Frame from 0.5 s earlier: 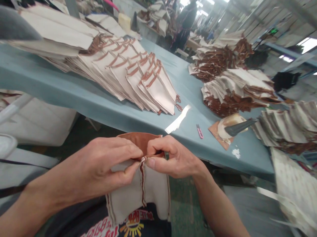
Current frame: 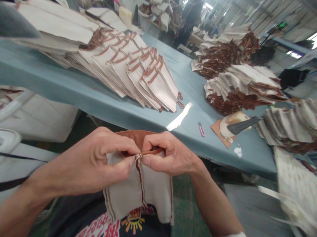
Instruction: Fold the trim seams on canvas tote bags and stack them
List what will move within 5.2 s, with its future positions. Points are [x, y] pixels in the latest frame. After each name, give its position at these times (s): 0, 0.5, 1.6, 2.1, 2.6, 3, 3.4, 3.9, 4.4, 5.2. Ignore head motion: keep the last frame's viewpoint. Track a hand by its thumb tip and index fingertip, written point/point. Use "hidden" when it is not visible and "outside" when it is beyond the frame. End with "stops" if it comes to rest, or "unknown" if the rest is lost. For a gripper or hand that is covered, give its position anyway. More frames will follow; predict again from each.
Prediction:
canvas tote bag with brown trim: [139, 182] [131, 184] [112, 187] [107, 189] [101, 190] [107, 193] [104, 177] [113, 185] [110, 185] [108, 188]
right hand: [140, 163]/[153, 160] [133, 159]/[141, 157] [115, 168]/[134, 163] [113, 158]/[130, 165] [116, 165]/[124, 166] [117, 163]/[126, 162] [117, 160]/[119, 164] [116, 163]/[122, 163] [116, 167]/[121, 165] [118, 171]/[119, 174]

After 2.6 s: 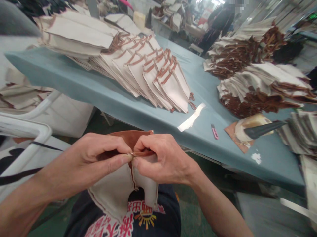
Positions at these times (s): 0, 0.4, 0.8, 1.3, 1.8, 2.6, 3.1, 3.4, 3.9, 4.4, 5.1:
canvas tote bag with brown trim: [125, 179] [130, 182] [127, 168] [134, 177] [132, 176] [131, 178] [132, 173] [134, 162] [135, 175] [145, 173] [145, 182]
left hand: [128, 154]/[126, 169] [120, 150]/[126, 161] [121, 151]/[118, 164] [121, 150]/[111, 169] [119, 154]/[132, 159] [122, 155]/[129, 162] [125, 144]/[127, 153] [125, 143]/[132, 152] [124, 149]/[107, 171] unknown
right hand: [137, 158]/[144, 160] [137, 156]/[145, 156] [138, 154]/[139, 157] [137, 156]/[142, 157] [137, 159]/[142, 158] [140, 164]/[141, 166] [132, 158]/[137, 158] [140, 149]/[143, 157] [149, 154]/[148, 146] [162, 151]/[172, 156] [146, 153]/[154, 158]

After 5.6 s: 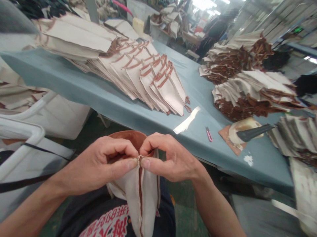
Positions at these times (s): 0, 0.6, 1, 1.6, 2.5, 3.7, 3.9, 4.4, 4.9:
canvas tote bag with brown trim: [138, 184] [133, 185] [131, 187] [130, 188] [133, 186] [133, 192] [134, 191] [138, 186] [132, 185]
left hand: [134, 159]/[131, 173] [128, 159]/[123, 170] [130, 158]/[127, 169] [122, 159]/[119, 170] [113, 161]/[116, 171] [131, 166]/[112, 174] [123, 163]/[116, 172] [131, 155]/[114, 173] [111, 159]/[108, 185]
right hand: [139, 162]/[148, 165] [136, 161]/[142, 164] [133, 161]/[142, 163] [129, 163]/[135, 163] [127, 162]/[132, 162] [119, 176]/[138, 169] [122, 172]/[139, 170] [144, 160]/[152, 166] [144, 158]/[150, 158]

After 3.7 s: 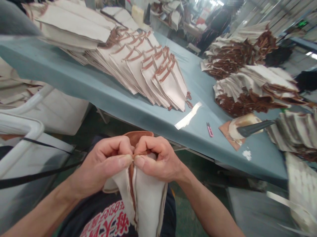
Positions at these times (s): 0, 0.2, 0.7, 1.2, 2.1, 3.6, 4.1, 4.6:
canvas tote bag with brown trim: [139, 184] [140, 183] [143, 179] [137, 178] [153, 176] [142, 181] [142, 185] [138, 187]
left hand: [136, 159]/[117, 168] [129, 156]/[119, 166] [135, 148]/[118, 166] [115, 152]/[112, 178] [140, 149]/[143, 160] [139, 161]/[132, 176] [132, 159]/[126, 174] [124, 160]/[120, 172]
right hand: [124, 169]/[143, 163] [127, 166]/[144, 163] [148, 153]/[156, 159] [149, 152]/[153, 152] [144, 157]/[155, 154] [133, 165]/[148, 163] [140, 165]/[150, 164] [136, 161]/[143, 162]

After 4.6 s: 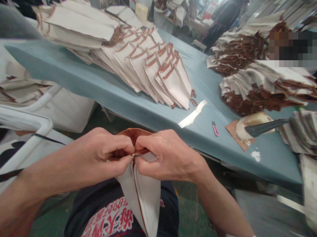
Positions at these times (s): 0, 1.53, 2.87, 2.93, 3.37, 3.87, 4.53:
canvas tote bag with brown trim: [140, 183] [145, 178] [144, 174] [144, 173] [153, 162] [155, 162] [148, 166]
right hand: [139, 158]/[146, 159] [145, 159]/[151, 162] [147, 151]/[153, 154] [146, 150]/[153, 153] [142, 143]/[149, 135] [148, 137]/[142, 138] [143, 133]/[145, 136]

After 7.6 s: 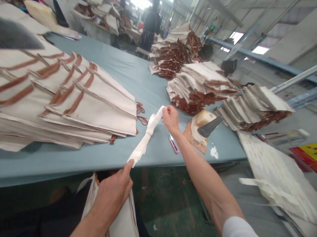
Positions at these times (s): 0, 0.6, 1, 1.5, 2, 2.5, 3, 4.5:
canvas tote bag with brown trim: [110, 207] [106, 192] [106, 193] [90, 217] outside hidden hidden hidden
white tape strip: [152, 125] [158, 117] [153, 118] [129, 121] [103, 227] outside hidden hidden
left hand: [123, 176]/[131, 163] [120, 179]/[133, 165] [121, 178]/[131, 165] [132, 203]/[136, 202] outside/[102, 203] outside unknown
right hand: [161, 106]/[161, 110] [171, 85]/[173, 86] unknown

